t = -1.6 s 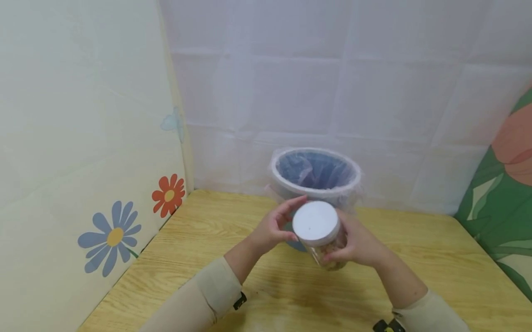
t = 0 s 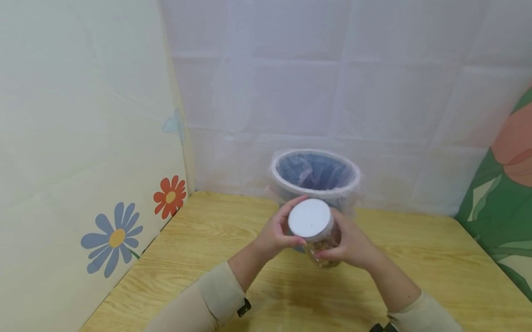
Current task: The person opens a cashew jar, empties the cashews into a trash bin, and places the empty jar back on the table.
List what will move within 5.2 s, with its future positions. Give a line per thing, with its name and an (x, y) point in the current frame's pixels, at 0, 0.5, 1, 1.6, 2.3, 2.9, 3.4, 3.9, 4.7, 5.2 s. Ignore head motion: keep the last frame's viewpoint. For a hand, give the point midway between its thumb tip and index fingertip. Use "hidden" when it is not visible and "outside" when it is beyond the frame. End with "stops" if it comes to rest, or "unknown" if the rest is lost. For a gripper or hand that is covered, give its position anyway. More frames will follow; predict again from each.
clear plastic cashew jar: (322, 247) (322, 247) (322, 242) (332, 239) (344, 238) (348, 235) stops
white round jar lid: (310, 219) (309, 220) (305, 215) (297, 218) (293, 222) (300, 238) (308, 252) (306, 266) (304, 277) (303, 282)
cashews: (325, 252) (325, 252) (327, 253) (334, 252) (347, 251) (348, 248) stops
left hand: (297, 217) (296, 218) (293, 215) (286, 217) (282, 221) (288, 238) (297, 252) (297, 264) (294, 274) (291, 282)
right hand: (307, 234) (307, 234) (308, 235) (317, 234) (331, 233) (335, 231) stops

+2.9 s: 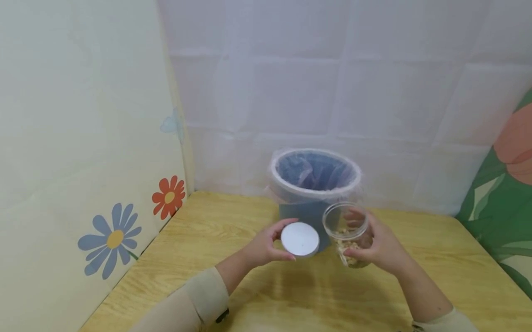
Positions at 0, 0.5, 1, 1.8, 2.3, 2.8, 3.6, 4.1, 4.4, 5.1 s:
clear plastic cashew jar: (348, 236) (349, 236) (348, 235) (347, 234) (347, 234) (347, 233) (348, 230) (348, 227) (349, 227) (352, 222)
white round jar lid: (300, 239) (309, 253) (307, 267) (304, 278) (304, 283) stops
cashews: (349, 249) (350, 249) (348, 247) (348, 246) (348, 246) (348, 245) (349, 241) (350, 239) (351, 238) (353, 233)
left hand: (288, 238) (297, 253) (297, 265) (294, 275) (291, 283) (289, 282) (295, 252) (281, 208) (274, 197) (284, 193)
right hand: (336, 231) (337, 231) (337, 230) (336, 230) (335, 229) (336, 229) (336, 225) (337, 224) (338, 223) (341, 218)

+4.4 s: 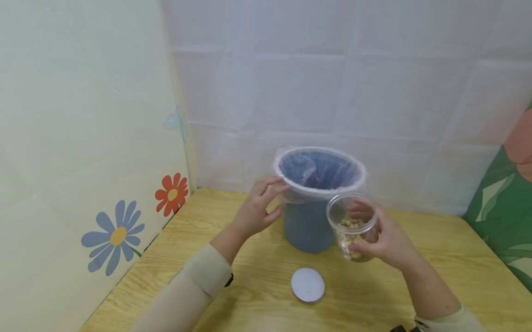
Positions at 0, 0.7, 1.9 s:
clear plastic cashew jar: (353, 228) (356, 222) (370, 168)
cashews: (355, 239) (358, 233) (375, 181)
left hand: (277, 196) (287, 192) (288, 191)
right hand: (342, 224) (345, 219) (355, 161)

